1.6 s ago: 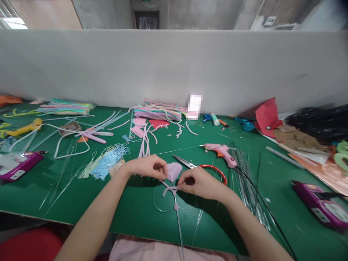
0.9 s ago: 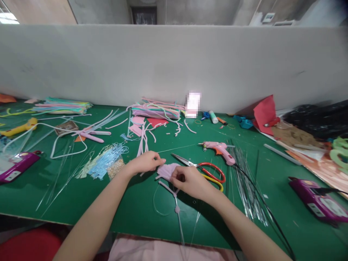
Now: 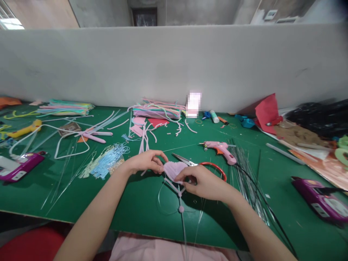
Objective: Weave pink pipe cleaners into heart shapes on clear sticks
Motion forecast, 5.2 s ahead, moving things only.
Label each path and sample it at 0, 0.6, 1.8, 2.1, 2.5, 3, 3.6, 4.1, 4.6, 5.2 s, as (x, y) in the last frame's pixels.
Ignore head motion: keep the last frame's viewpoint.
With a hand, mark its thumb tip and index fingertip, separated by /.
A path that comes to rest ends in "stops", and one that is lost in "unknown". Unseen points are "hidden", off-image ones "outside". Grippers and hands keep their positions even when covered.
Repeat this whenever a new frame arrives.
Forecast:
pink pipe cleaner heart on a clear stick: (175, 173) (176, 174) (179, 173) (177, 159) (174, 154) (178, 156) (187, 154) (180, 151) stops
left hand: (166, 172)/(168, 163) (164, 186)/(163, 179) (178, 170)/(169, 164) (173, 151)/(166, 152) (168, 145)/(166, 149) (175, 157)/(171, 150) (178, 159)/(181, 148) (174, 155)/(172, 156) (177, 156)/(176, 155) (180, 162)/(176, 160)
right hand: (185, 185)/(175, 184) (187, 186)/(181, 186) (187, 166)/(186, 169) (188, 167)/(188, 170) (189, 164)/(189, 167) (183, 166)/(182, 167) (183, 165)/(180, 163) (190, 159)/(188, 159) (187, 158)/(184, 156) (183, 164)/(179, 161)

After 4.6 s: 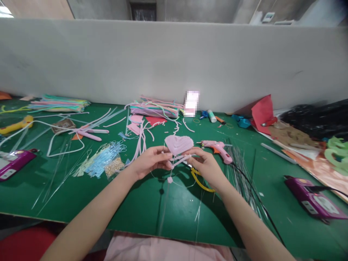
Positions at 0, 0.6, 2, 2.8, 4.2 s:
left hand: (174, 155)/(173, 154) (177, 160)/(173, 159) (175, 159)/(171, 160) stops
right hand: (184, 157)/(182, 155) (180, 163)/(176, 160) (178, 162)/(178, 163) (179, 157)/(175, 158) (191, 153)/(184, 149)

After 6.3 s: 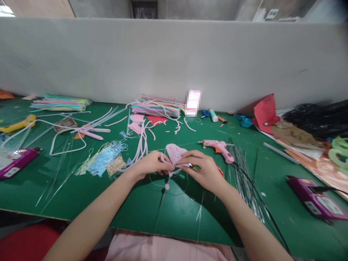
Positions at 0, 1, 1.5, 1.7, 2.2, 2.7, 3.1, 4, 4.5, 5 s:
pink pipe cleaner heart on a clear stick: (175, 156) (177, 158) (179, 157) (178, 157) (182, 157) (180, 153) (180, 151) (181, 148) (181, 146) (185, 150)
left hand: (176, 168)/(173, 170) (179, 175)/(176, 175) (182, 176)/(180, 176) (181, 175)/(176, 175) (183, 167)/(179, 170) (180, 163)/(177, 164) (178, 161)/(176, 163) (179, 159)/(177, 159) (179, 156)/(176, 157) (177, 152)/(172, 153)
right hand: (181, 166)/(177, 165) (174, 163)/(176, 165) (176, 160)/(177, 160) (178, 161)/(176, 161) (194, 147)/(194, 142) (177, 163)/(177, 163) (176, 161)/(176, 162) (179, 158)/(177, 161) (180, 154)/(179, 159) (180, 159)/(177, 162)

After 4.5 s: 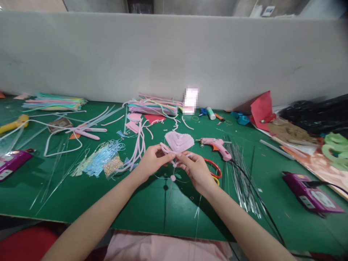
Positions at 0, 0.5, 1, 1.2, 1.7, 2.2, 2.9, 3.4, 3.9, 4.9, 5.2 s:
pink pipe cleaner heart on a clear stick: (178, 145) (183, 148) (183, 148) (183, 149) (185, 149) (186, 147) (189, 147) (185, 150) (180, 151) (175, 145) (176, 146)
left hand: (177, 155)/(174, 155) (175, 151)/(169, 152) (175, 155)/(169, 155) (175, 155)/(170, 155) (172, 148)/(169, 147) (172, 147)/(168, 146) (171, 148)/(168, 149) (171, 150)/(176, 151) (176, 159)/(173, 158) (176, 156)/(175, 157) (178, 160)/(177, 159)
right hand: (177, 153)/(177, 158) (177, 158)/(175, 161) (177, 160)/(175, 161) (176, 161)/(174, 159) (177, 156)/(174, 155) (180, 152)/(175, 158) (179, 153)/(177, 156) (178, 157)/(173, 162) (176, 158)/(173, 165) (177, 160)/(177, 155) (174, 159)/(170, 158)

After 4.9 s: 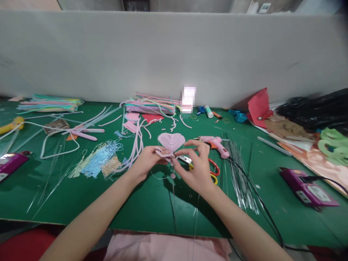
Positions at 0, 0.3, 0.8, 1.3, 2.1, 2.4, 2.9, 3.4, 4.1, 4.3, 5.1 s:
left hand: (173, 155)/(172, 156) (175, 159)/(174, 158) (175, 150)/(174, 154) (176, 154)/(176, 156) (178, 161)/(174, 150) (178, 163)/(174, 154) (176, 155)/(176, 161) (176, 158)/(177, 158) (166, 144)/(177, 155) (173, 155)/(172, 152) (171, 152)/(166, 136)
right hand: (174, 159)/(174, 154) (171, 157)/(167, 157) (182, 147)/(187, 143) (188, 143)/(184, 145) (176, 155)/(177, 158) (175, 155)/(178, 160) (177, 154)/(176, 156) (176, 155)/(175, 156) (181, 150)/(177, 153) (183, 147)/(177, 153) (174, 160)/(173, 161)

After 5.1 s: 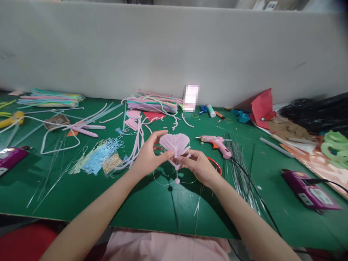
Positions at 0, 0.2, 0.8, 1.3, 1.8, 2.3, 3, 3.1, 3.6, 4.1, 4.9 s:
pink pipe cleaner heart on a clear stick: (175, 146) (176, 147) (177, 149) (177, 149) (174, 154) (172, 153) (173, 153) (173, 153) (179, 142) (178, 144) (181, 145)
left hand: (174, 151)/(169, 134) (171, 144)/(169, 145) (173, 145)/(169, 152) (172, 146)/(173, 151) (173, 164)/(172, 161) (173, 165)/(173, 162) (173, 165)/(173, 165) (172, 164)/(172, 165) (178, 155)/(175, 156) (181, 160)/(177, 163) (180, 155)/(178, 161)
right hand: (177, 159)/(176, 159) (176, 158)/(176, 158) (175, 158)/(174, 163) (175, 158)/(174, 165) (174, 160)/(173, 163) (175, 161)/(176, 165) (174, 160)/(178, 165) (174, 159)/(178, 164) (181, 149)/(182, 153) (175, 154)/(176, 157) (177, 152)/(178, 157)

